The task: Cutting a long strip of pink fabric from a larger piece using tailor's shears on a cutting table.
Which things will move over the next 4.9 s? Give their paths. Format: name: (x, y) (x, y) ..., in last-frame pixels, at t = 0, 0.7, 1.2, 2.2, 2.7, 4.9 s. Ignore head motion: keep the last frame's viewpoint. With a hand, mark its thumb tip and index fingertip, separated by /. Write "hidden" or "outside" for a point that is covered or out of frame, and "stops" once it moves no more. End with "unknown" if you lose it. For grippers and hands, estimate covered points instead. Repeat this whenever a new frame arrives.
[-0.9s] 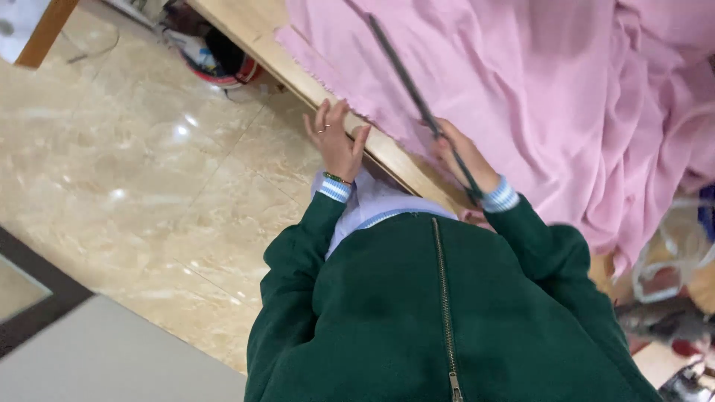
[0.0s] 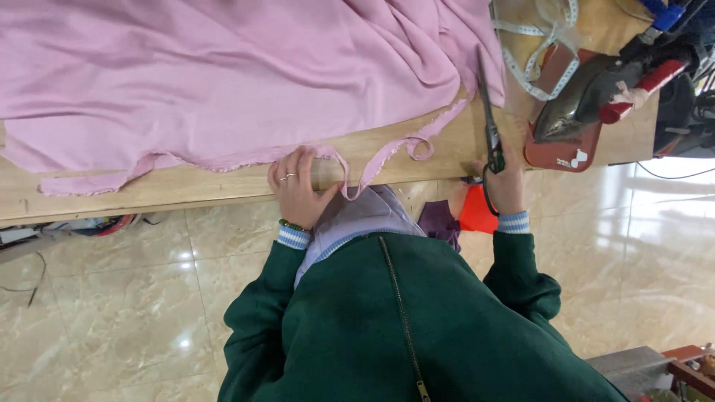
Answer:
black tailor's shears: (490, 128) (477, 92) (470, 76) (467, 93) stops
long pink fabric strip: (313, 153) (267, 161) (152, 204) (24, 212) (38, 195) hidden
large pink fabric piece: (235, 73) (235, 73) (235, 73) (235, 73) (235, 73) (213, 4)
left hand: (343, 181)/(312, 152) (257, 174)/(256, 174) (44, 282)/(34, 272) (53, 221)/(51, 213) (41, 231)/(58, 213) unknown
right hand: (469, 157)/(497, 131) (469, 117)/(498, 81) (461, 100)/(483, 65) (61, 240)/(54, 220) (58, 129)/(81, 115) outside

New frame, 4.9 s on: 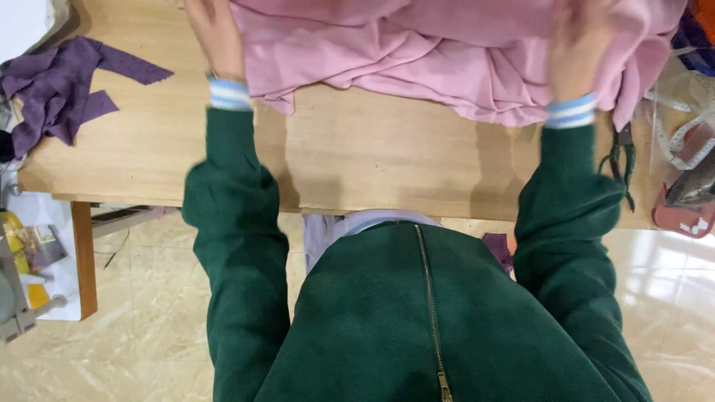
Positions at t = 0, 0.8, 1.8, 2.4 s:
large pink fabric piece: (430, 47) (372, 67) (408, 62) (357, 41)
right hand: (574, 23)/(580, 7) (413, 166)/(415, 159) (661, 162)/(660, 160) (469, 142)/(470, 145)

